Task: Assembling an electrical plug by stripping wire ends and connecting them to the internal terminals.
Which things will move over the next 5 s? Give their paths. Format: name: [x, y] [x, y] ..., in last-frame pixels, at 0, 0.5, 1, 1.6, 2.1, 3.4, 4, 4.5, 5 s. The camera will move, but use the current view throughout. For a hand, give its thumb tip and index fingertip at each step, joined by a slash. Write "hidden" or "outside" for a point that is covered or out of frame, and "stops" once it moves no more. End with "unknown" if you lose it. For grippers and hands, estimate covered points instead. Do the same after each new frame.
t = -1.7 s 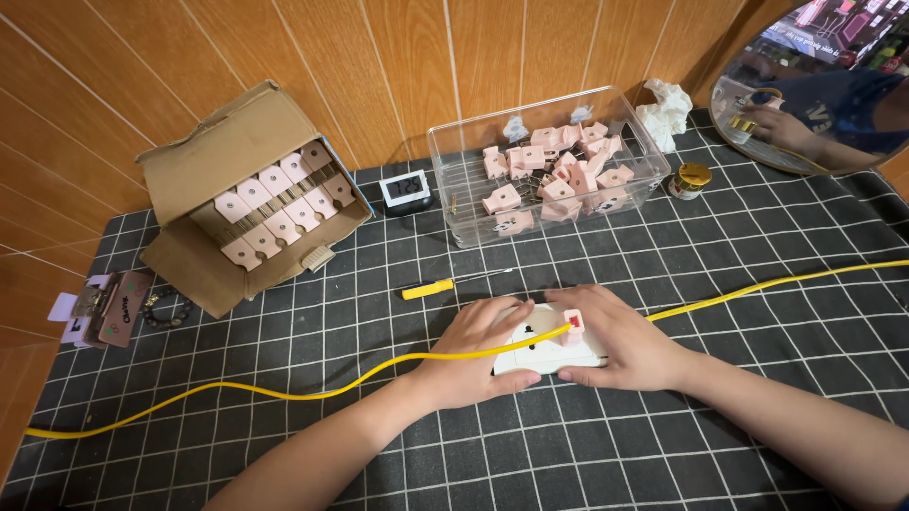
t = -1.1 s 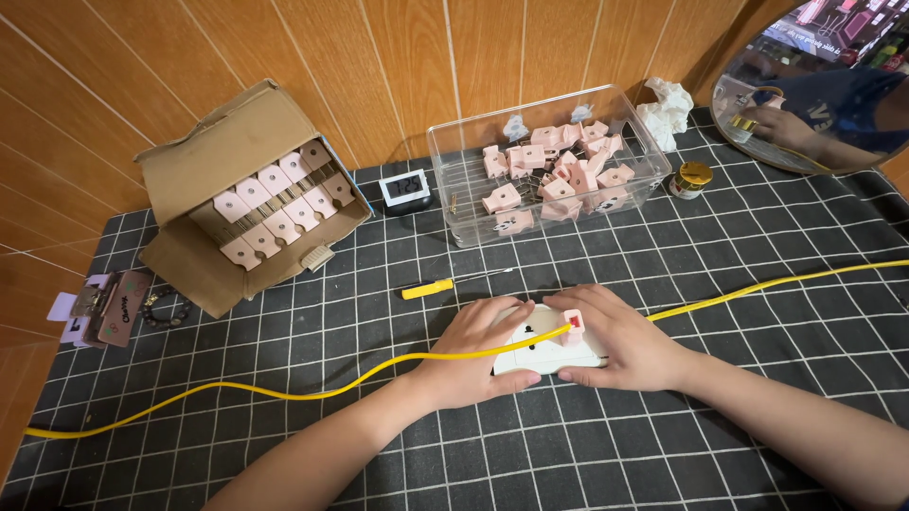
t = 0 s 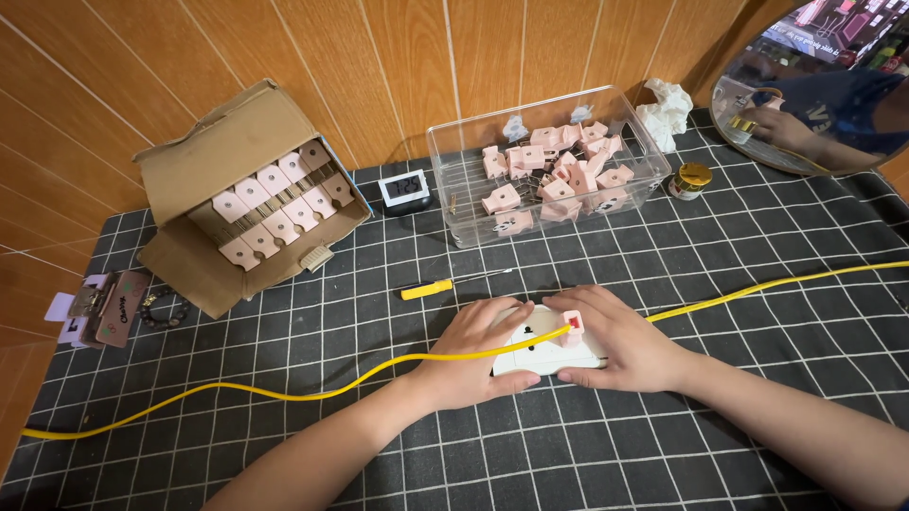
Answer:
right hand: [558, 378]/[546, 307] [557, 378]/[546, 305] [557, 377]/[546, 304] [558, 379]/[546, 307] [558, 377]/[547, 304] [563, 379]/[548, 296] [559, 378]/[548, 305] [562, 377]/[550, 291] [562, 377]/[557, 281]

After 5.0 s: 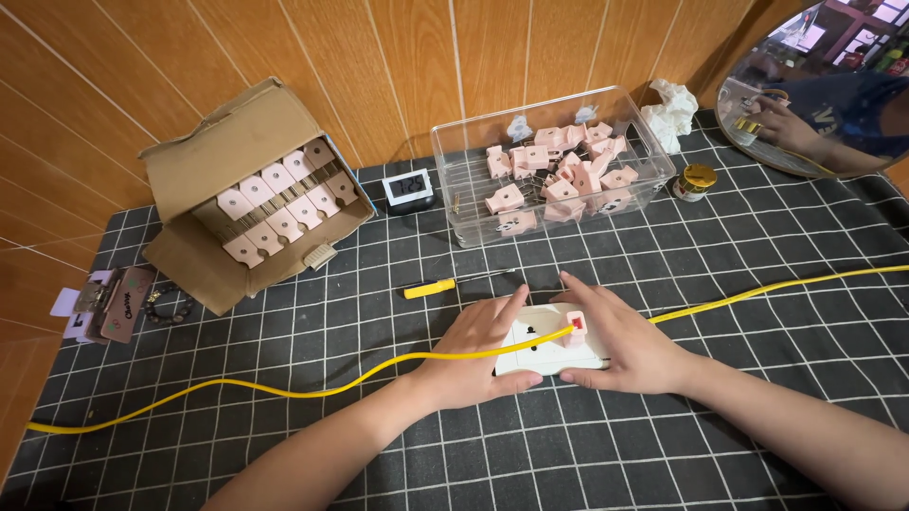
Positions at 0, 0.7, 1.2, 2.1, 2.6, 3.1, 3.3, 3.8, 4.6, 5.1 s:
right hand: [564, 377]/[560, 281] [561, 378]/[548, 306] [563, 378]/[556, 283] [561, 377]/[547, 300] [560, 379]/[548, 303] [560, 379]/[549, 305] [563, 378]/[555, 289] [563, 378]/[552, 292] [559, 379]/[548, 304] [562, 377]/[553, 293]

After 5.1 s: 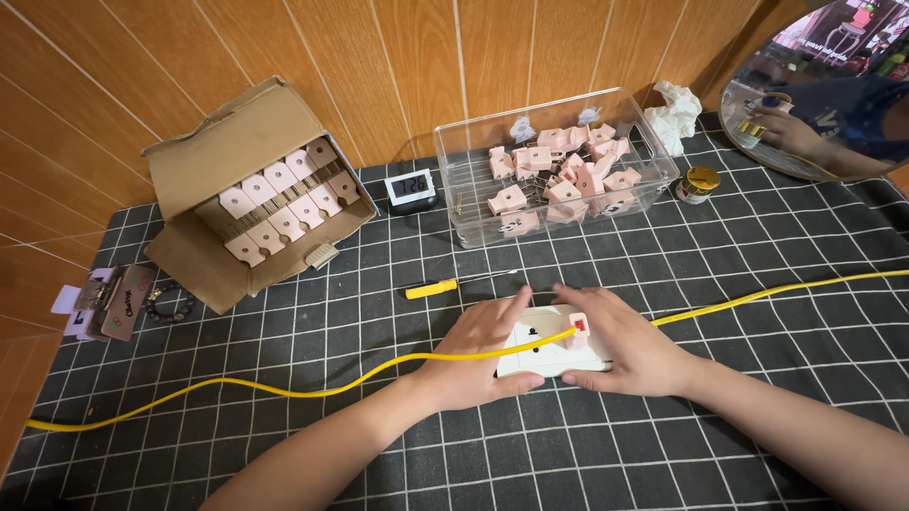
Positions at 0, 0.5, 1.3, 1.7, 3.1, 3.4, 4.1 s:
white power strip: [555, 343] [561, 350] [685, 313] [793, 293] stops
pink plug housing: [577, 331] [576, 346] [552, 346] [537, 319] [580, 299] stops
yellow cable: [321, 393] [318, 399] [290, 415] [285, 393] [318, 381] [315, 379] [322, 374]
yellow-handled screwdriver: [446, 285] [446, 285] [446, 285] [446, 285] hidden [467, 278] [499, 305]
left hand: [536, 383]/[535, 294] [545, 407]/[573, 363] [554, 408]/[566, 352] [540, 378]/[542, 313] [478, 308]/[490, 290] [453, 293]/[472, 271] [498, 316]/[515, 304]
right hand: [564, 379]/[555, 294] [559, 390]/[557, 312] [674, 358]/[720, 265] [774, 323]/[830, 267] [596, 288]/[562, 292] [604, 290]/[566, 296] [601, 285]/[561, 284]

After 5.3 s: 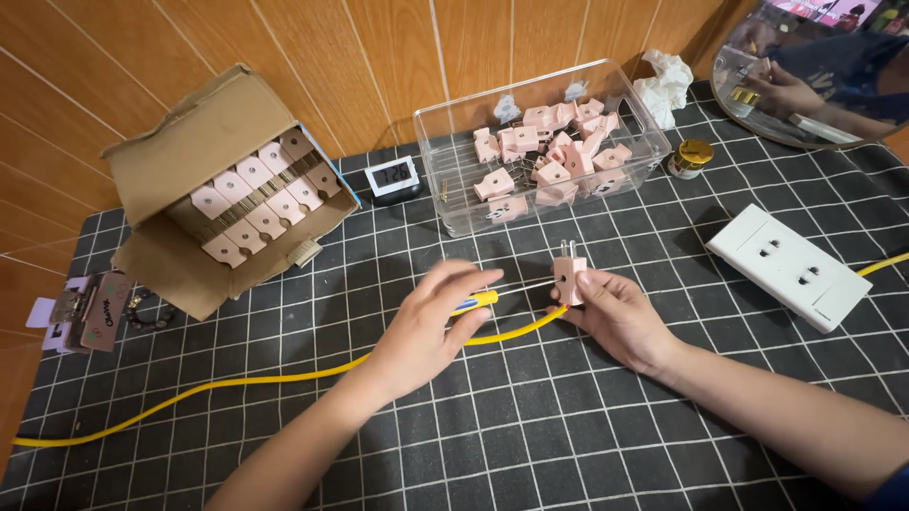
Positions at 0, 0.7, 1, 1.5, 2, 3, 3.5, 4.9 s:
left hand: [484, 307]/[495, 274] [463, 284]/[482, 282] [474, 293]/[491, 271] [463, 279]/[480, 278] [477, 289]/[483, 280] [465, 278]/[481, 282] [472, 279]/[482, 286] [475, 286]/[480, 278]
right hand: [582, 276]/[555, 278] [576, 280]/[562, 269] [575, 275]/[565, 268] [567, 282]/[559, 274] [565, 287]/[557, 272] [560, 285]/[553, 273] [559, 280]/[551, 273] [570, 266]/[563, 273]

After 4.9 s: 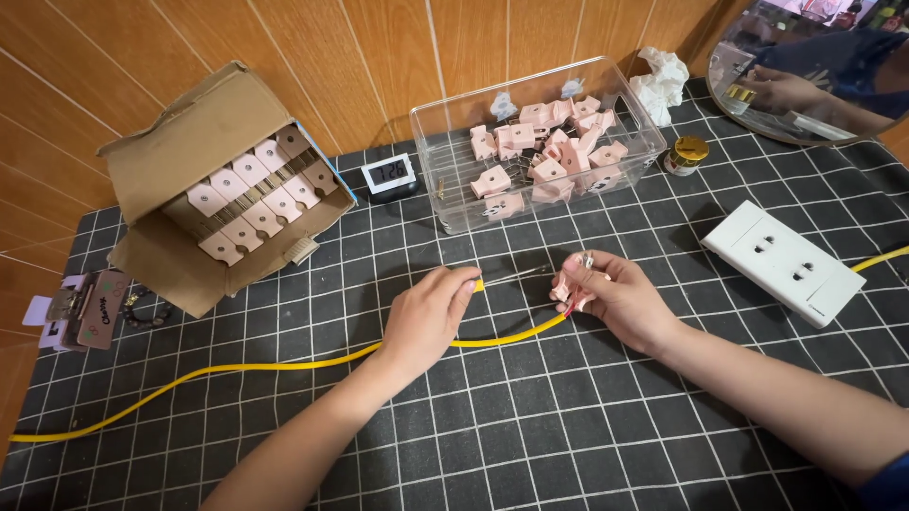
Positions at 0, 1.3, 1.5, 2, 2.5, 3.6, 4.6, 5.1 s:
pink plug housing: [571, 287] [578, 289] [586, 275] [609, 239] stops
yellow-handled screwdriver: [477, 285] [506, 357] [500, 352] [500, 349] [499, 350] [499, 350] [489, 343] [486, 343]
left hand: [471, 282]/[477, 275] [513, 352]/[511, 342] [511, 348]/[507, 338] [508, 348]/[503, 335] [508, 347]/[503, 337] [508, 347]/[502, 338] [505, 339]/[497, 327] [505, 338]/[495, 327]
right hand: [566, 262]/[559, 269] [577, 248]/[553, 267] [582, 241]/[565, 258] [610, 242]/[600, 209] [611, 223]/[612, 217] [591, 251]/[607, 204] [545, 255]/[543, 248] [569, 285]/[556, 279]

